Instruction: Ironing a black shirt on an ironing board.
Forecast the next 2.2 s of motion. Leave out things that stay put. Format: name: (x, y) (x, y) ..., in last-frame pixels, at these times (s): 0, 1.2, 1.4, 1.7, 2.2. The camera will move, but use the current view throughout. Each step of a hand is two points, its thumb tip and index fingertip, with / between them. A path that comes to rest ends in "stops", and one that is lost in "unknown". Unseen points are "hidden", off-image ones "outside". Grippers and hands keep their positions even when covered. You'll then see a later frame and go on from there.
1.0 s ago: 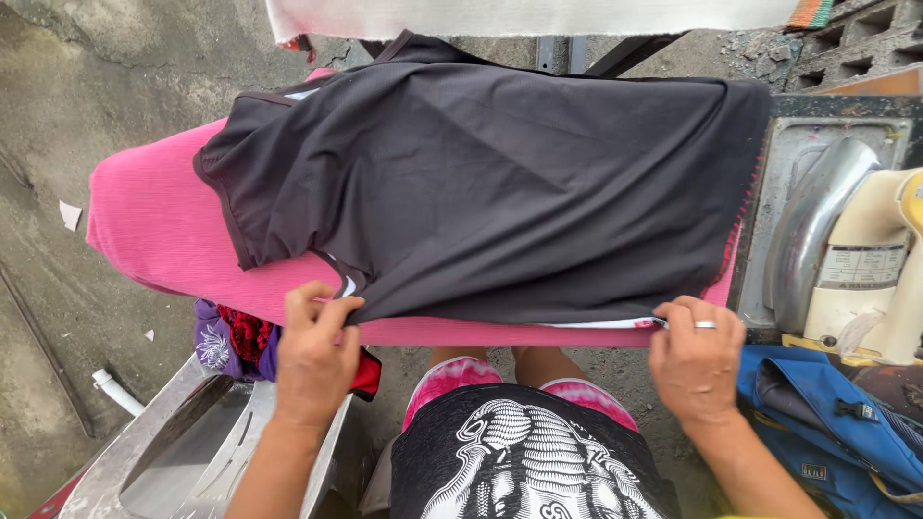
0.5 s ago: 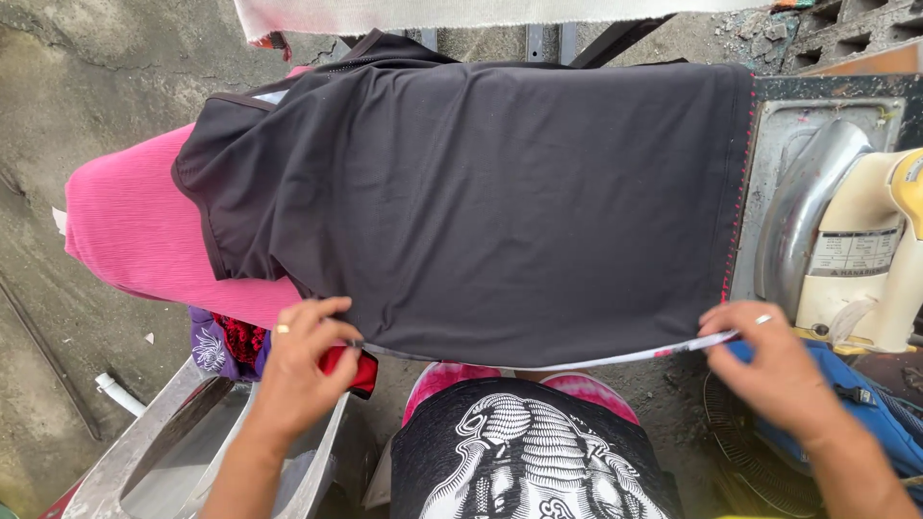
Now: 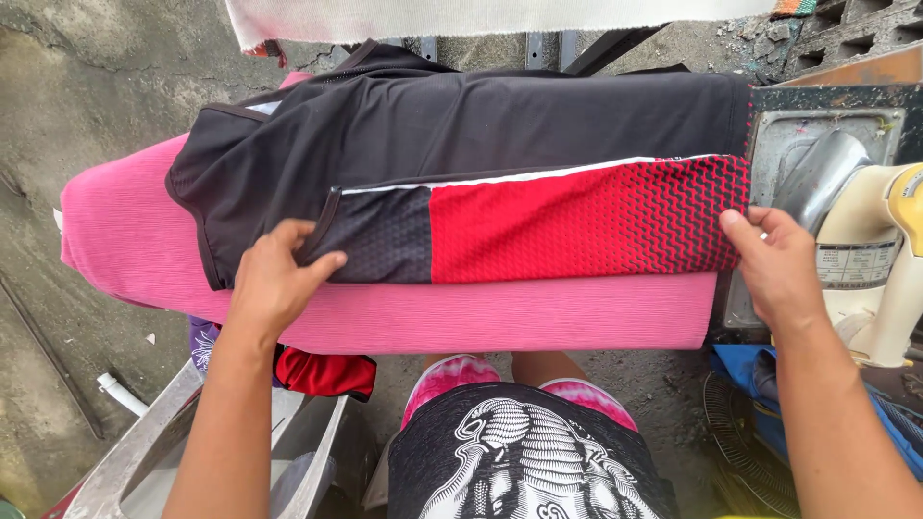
left hand: (339, 257)/(307, 228) (214, 256)/(196, 258) (249, 265)/(209, 266) (233, 284)/(244, 267) (174, 248)/(165, 270)
right hand: (729, 216)/(727, 208) (438, 251)/(435, 239) (378, 241)/(376, 216) (381, 236)/(377, 209) (380, 215)/(391, 210)

